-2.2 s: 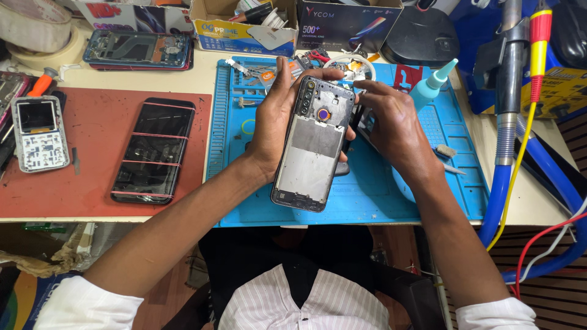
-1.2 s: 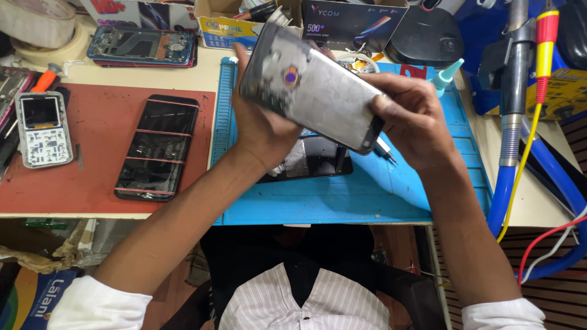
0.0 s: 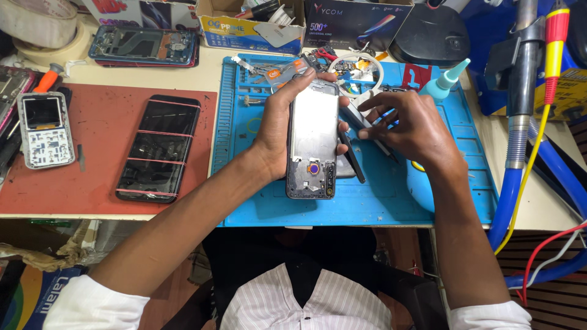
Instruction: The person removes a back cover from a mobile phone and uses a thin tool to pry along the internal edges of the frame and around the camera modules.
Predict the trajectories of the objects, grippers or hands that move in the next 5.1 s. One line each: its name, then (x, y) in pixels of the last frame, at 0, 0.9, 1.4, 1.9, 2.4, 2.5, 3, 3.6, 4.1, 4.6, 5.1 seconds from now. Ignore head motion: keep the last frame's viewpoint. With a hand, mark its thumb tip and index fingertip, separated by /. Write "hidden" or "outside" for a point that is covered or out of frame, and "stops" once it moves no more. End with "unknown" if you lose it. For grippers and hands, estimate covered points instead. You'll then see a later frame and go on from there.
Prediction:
grey pen-shaped electric screwdriver: (366, 126) (373, 75) (464, 63) (450, 69) (447, 76) (448, 75) (454, 74) (461, 76) (454, 78) stops
left hand: (307, 72)/(336, 78) (290, 67)/(337, 81) (285, 65)/(337, 83) (287, 65)/(335, 83) stops
right hand: (360, 137)/(363, 109) (390, 87)/(368, 85) (420, 70)/(438, 58) (402, 78)/(427, 62) (393, 82)/(418, 74) (397, 81)/(421, 74) (403, 82)/(428, 73) (410, 82)/(434, 72) (401, 84)/(429, 76) (396, 86)/(423, 77) (398, 84)/(425, 72)

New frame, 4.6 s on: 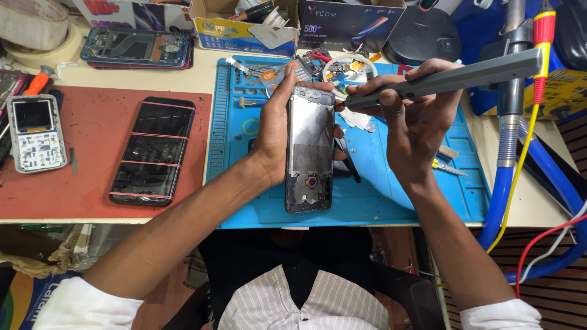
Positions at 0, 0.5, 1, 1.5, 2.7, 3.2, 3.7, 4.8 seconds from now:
grey pen-shaped electric screwdriver: (442, 82) (445, 81) (455, 80) (364, 83) (373, 120) stops
black tweezers: (349, 161) (349, 161) (349, 161) (349, 161) (407, 99) (415, 73) (413, 89) (410, 91)
left hand: (284, 67)/(332, 87) (286, 67)/(334, 86) (287, 69)/(334, 86) (328, 94)/(332, 84) (329, 95)/(338, 78) (327, 93)/(338, 77) (328, 93)/(339, 77) (336, 101)/(340, 84)
right hand: (390, 89)/(417, 79) (392, 86)/(418, 74) (397, 87)/(425, 73) (359, 103)/(372, 95) (384, 88)/(380, 69) (375, 87)/(393, 60) (378, 89)/(382, 86) (379, 88)/(384, 90)

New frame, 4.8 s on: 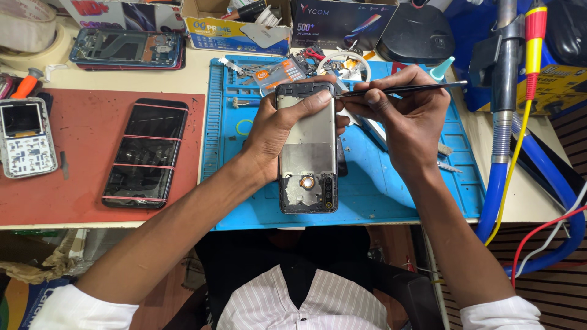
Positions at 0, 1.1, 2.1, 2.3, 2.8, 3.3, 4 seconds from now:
smartphone with exposed silver back: (307, 147) (307, 152) (295, 131) (281, 112) (290, 123) (303, 147) (306, 153)
grey pen-shaped electric screwdriver: (366, 124) (366, 124) (366, 124) (366, 124) (366, 124) (366, 124) (354, 101)
black tweezers: (402, 89) (399, 89) (397, 85) (383, 93) (359, 106) (360, 120) hidden
left hand: (328, 100)/(332, 82) (326, 93)/(339, 109) (277, 67)/(310, 54) (246, 64)/(276, 27) (259, 72)/(290, 43) (289, 73)/(330, 80) (297, 78)/(338, 87)
right hand: (371, 86)/(376, 88) (377, 86)/(380, 86) (377, 81)/(379, 85) (353, 103)/(358, 104) (337, 123)/(341, 115) (350, 111)/(347, 97) (349, 119)/(357, 95)

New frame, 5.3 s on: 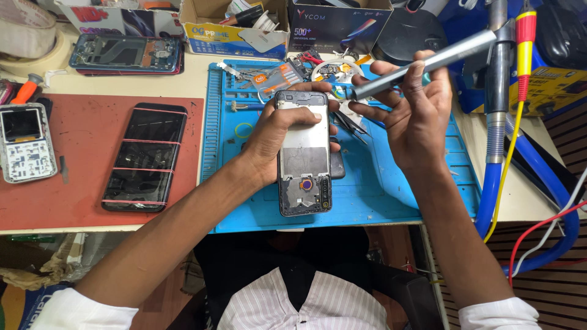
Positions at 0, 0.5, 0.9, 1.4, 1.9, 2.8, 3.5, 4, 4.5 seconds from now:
smartphone with exposed silver back: (304, 153) (310, 160) stops
grey pen-shaped electric screwdriver: (422, 66) (423, 77) (414, 81) (412, 82) (411, 90) (406, 90) (407, 90) (419, 80) (400, 88)
left hand: (316, 119)/(330, 89) (320, 136)/(332, 96) (320, 142)/(334, 101) stops
right hand: (418, 68)/(416, 57) (398, 82)/(414, 70) (391, 91)/(404, 78) (389, 95)/(404, 81) (385, 100)/(406, 89) (383, 102)/(406, 87) (377, 99)/(401, 86) (397, 93)/(414, 75) (380, 102)/(395, 88)

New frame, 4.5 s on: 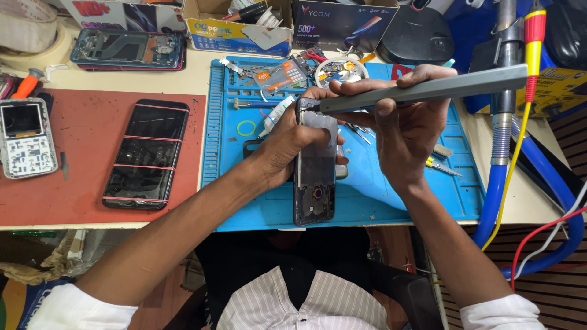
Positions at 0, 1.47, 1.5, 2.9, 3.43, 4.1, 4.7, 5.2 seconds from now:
smartphone with exposed silver back: (316, 161) (316, 162) (317, 162) (317, 161) (307, 159) (308, 159) (308, 162) (301, 148)
grey pen-shaped electric screwdriver: (423, 90) (425, 87) (425, 87) (437, 87) (380, 62) hidden hidden hidden
left hand: (327, 140)/(337, 103) (332, 144)/(335, 104) (332, 144)/(335, 104) (330, 141)/(335, 99) (298, 74)/(334, 102) (264, 63)/(334, 101) (272, 71)/(339, 108) (263, 54)/(321, 83)
right hand: (388, 101)/(404, 87) (383, 95)/(403, 85) (384, 95)/(403, 86) (399, 100)/(416, 76) (370, 86)/(378, 78) (320, 111)/(316, 96) (311, 116)/(299, 110) (346, 97)/(347, 94)

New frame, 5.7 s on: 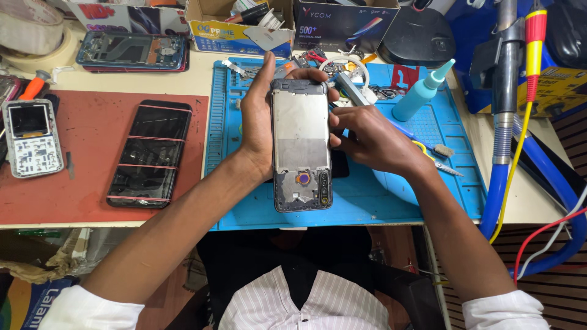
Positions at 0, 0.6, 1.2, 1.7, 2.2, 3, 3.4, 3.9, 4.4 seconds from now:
smartphone with exposed silver back: (302, 145) (304, 147) (304, 148) (305, 149) (306, 150) (309, 148) (314, 147) stops
black tweezers: (352, 125) (352, 125) (352, 125) (352, 125) (352, 125) (356, 120) (364, 88) (401, 82) (387, 89)
left hand: (263, 55)/(324, 78) (273, 59)/(327, 83) (275, 60)/(328, 84) (279, 62)/(329, 86) (281, 62)/(333, 84) (314, 114)/(333, 107) (321, 114)/(325, 84) (334, 118)/(340, 87) (335, 112)/(341, 92)
right hand: (351, 146)/(333, 135) (338, 129)/(337, 116) (339, 129)/(335, 115) (340, 125)/(337, 112) (348, 99)/(343, 91) (355, 121)/(359, 113) (366, 89)/(370, 89) (368, 88)/(375, 79) (356, 98)/(363, 87)

